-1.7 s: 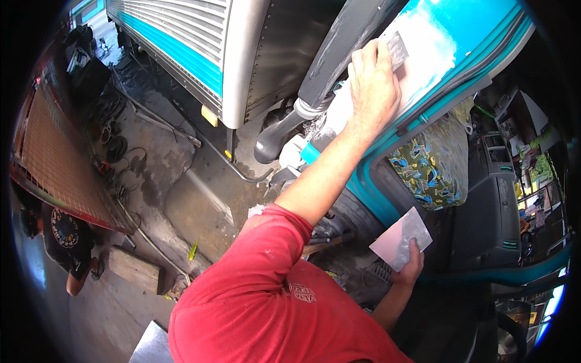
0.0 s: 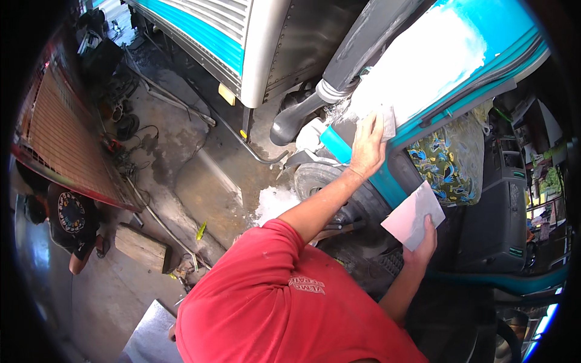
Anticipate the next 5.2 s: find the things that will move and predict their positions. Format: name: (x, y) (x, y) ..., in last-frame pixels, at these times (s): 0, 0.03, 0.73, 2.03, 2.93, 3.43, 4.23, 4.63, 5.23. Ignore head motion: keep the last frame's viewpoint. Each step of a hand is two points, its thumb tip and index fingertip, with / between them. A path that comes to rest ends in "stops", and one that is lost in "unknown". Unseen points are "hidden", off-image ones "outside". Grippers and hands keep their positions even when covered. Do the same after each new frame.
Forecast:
metal putty spreader: (384, 123) (382, 123) (364, 183) (426, 64) (372, 169) (421, 105) (452, 51) (428, 70) (367, 140)
metal sheet with pink filler: (413, 216) (411, 213) (397, 181) (420, 218) (412, 194) (430, 202) (415, 217) (412, 222) (413, 231)
left hand: (382, 135)/(378, 110) (382, 139)/(381, 114) (337, 187)/(367, 187) (419, 81)/(421, 50) (337, 166)/(377, 161) (385, 89)/(423, 92) (425, 39)/(455, 43) (403, 74)/(439, 70) (351, 138)/(374, 132)
right hand: (429, 218)/(423, 207) (427, 216)/(421, 205) (406, 184)/(398, 177) (431, 223)/(430, 214) (426, 202)/(419, 184) (449, 210)/(442, 195) (434, 222)/(427, 210) (429, 226)/(422, 217) (430, 235)/(423, 226)

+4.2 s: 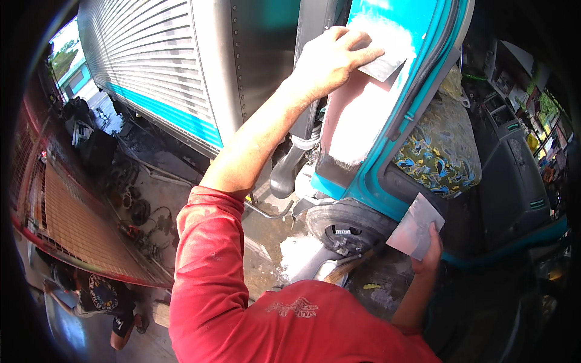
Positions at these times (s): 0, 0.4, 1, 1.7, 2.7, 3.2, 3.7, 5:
metal putty spreader: (381, 60) (369, 89) (345, 175) (378, 79) (379, 76) (363, 116) (337, 179) (366, 131)
metal sheet with pink filler: (416, 226) (415, 232) (420, 239) (410, 234) (405, 231) (407, 236) (406, 234) (402, 238)
left hand: (353, 62)/(380, 50) (349, 104)/(377, 85) (330, 179)/(348, 165) (355, 77)/(380, 59) (346, 77)/(383, 63) (343, 118)/(368, 107) (325, 179)/(341, 173) (347, 140)/(376, 127)
right hand: (435, 224)/(425, 214) (432, 229)/(424, 222) (437, 236)/(429, 230) (426, 232)/(419, 226) (419, 230)/(412, 223) (421, 235)/(414, 228) (421, 232)/(413, 226) (412, 241)/(404, 234)

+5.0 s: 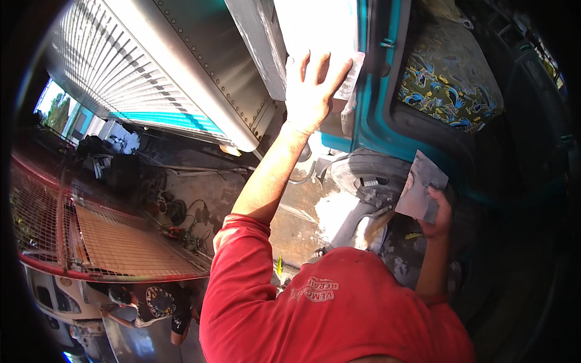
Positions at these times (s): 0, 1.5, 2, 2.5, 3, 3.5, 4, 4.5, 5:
metal putty spreader: (343, 74) (322, 3) (336, 125) (361, 168) (297, 165) (272, 92) outside (261, 3) (287, 45)
metal sheet with pink filler: (421, 187) (414, 184) (421, 186) (394, 182) (399, 173) (383, 178) (402, 176) (414, 184) (411, 185)
left hand: (327, 89)/(352, 65) (302, 4)/outside (326, 132)/(341, 117) (356, 187)/(361, 161) (301, 176)/(294, 158) (269, 111)/(267, 101) (250, 16)/(243, 4) outside (301, 61)/(288, 46)
right hand: (433, 190)/(423, 181) (424, 186)/(419, 174) (432, 184)/(426, 174) (403, 178)/(396, 170) (409, 170)/(402, 161) (391, 179)/(392, 168) (414, 176)/(408, 165) (427, 185)/(420, 177) (424, 182)/(415, 172)

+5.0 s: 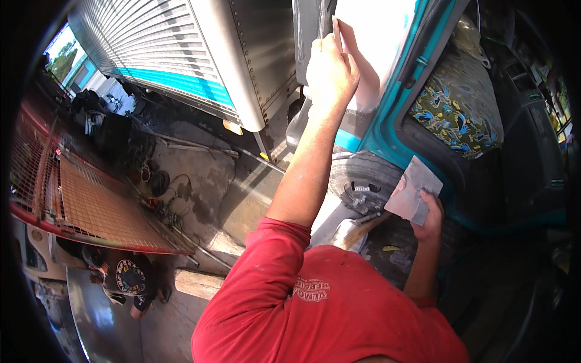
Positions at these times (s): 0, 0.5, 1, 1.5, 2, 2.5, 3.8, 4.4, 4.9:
metal putty spreader: (336, 34) (330, 51) (321, 137) (282, 163) (311, 170) (318, 157) (339, 29) (348, 7) outside
metal sheet with pink filler: (413, 191) (409, 187) (361, 167) (355, 168) (385, 161) (360, 171) hidden (441, 211) (441, 209)
left hand: (344, 53)/(337, 36) (337, 72)/(331, 56) (303, 139)/(313, 122) (275, 174)/(275, 158) (308, 181)/(312, 168) (309, 175)/(317, 158) (338, 47)/(340, 32) (349, 32)/(351, 29) (353, 28)/(354, 29)
right hand: (426, 190)/(418, 179) (421, 189)/(413, 179) (372, 167)/(360, 159) (366, 159)/(351, 159) (395, 156)/(392, 150) (361, 175)/(366, 162) unknown

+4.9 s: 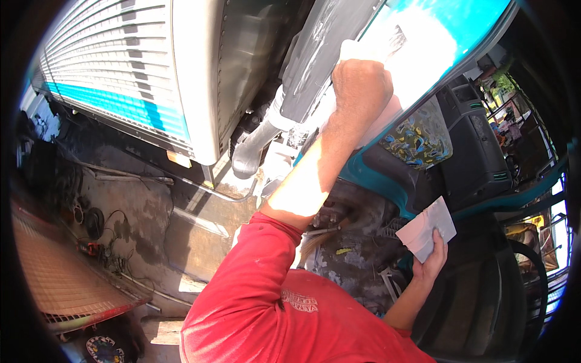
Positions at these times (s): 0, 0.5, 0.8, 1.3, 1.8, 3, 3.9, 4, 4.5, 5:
metal putty spreader: (385, 42) (323, 125) (305, 130) (339, 115) (333, 127) (352, 212) (389, 224) (374, 195) (449, 47) (384, 104)
metal sheet with pink filler: (426, 229) (425, 230) (423, 223) (429, 229) (428, 223) (405, 182) (403, 197) (417, 210) (426, 214) (414, 215)
left hand: (376, 75)/(376, 75) (317, 137)/(322, 131) (303, 144)/(302, 133) (337, 140)/(335, 113) (335, 150)/(330, 127) (335, 207)/(349, 196) (372, 226)/(398, 213) (354, 203)/(384, 190) (429, 45)/(445, 33) (362, 102)/(395, 93)
right hand: (438, 231)/(435, 220) (437, 231)/(434, 222) (435, 224)/(431, 213) (441, 229)/(438, 220) (439, 222)/(436, 213) (416, 181)/(410, 174) (411, 206)/(402, 196) (426, 212)/(417, 197) (436, 218)/(428, 203) (425, 217)/(415, 204)

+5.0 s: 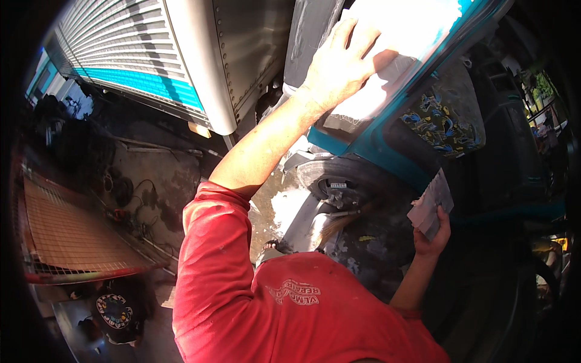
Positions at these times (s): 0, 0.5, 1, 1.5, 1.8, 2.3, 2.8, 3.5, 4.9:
metal putty spreader: (389, 65) (355, 109) (344, 132) (346, 177) outside (354, 6) (364, 38) (346, 90) (354, 36)
metal sheet with pink filler: (430, 204) (427, 203) (424, 198) (425, 185) (411, 191) (414, 209) (413, 208) (416, 209) (407, 186)
left hand: (365, 65)/(398, 51) (341, 112)/(362, 102) (323, 140)/(342, 130) (321, 180)/(349, 161) outside outside (333, 44)/(351, 22) (320, 100)/(335, 74) (328, 57)/(346, 32)
right hand: (442, 209)/(432, 191) (438, 208)/(429, 191) (435, 202)/(425, 185) (431, 192)/(423, 170) (424, 197)/(417, 176) (425, 214)/(418, 195) (424, 213)/(416, 197) (427, 212)/(418, 197) (420, 189)/(413, 175)

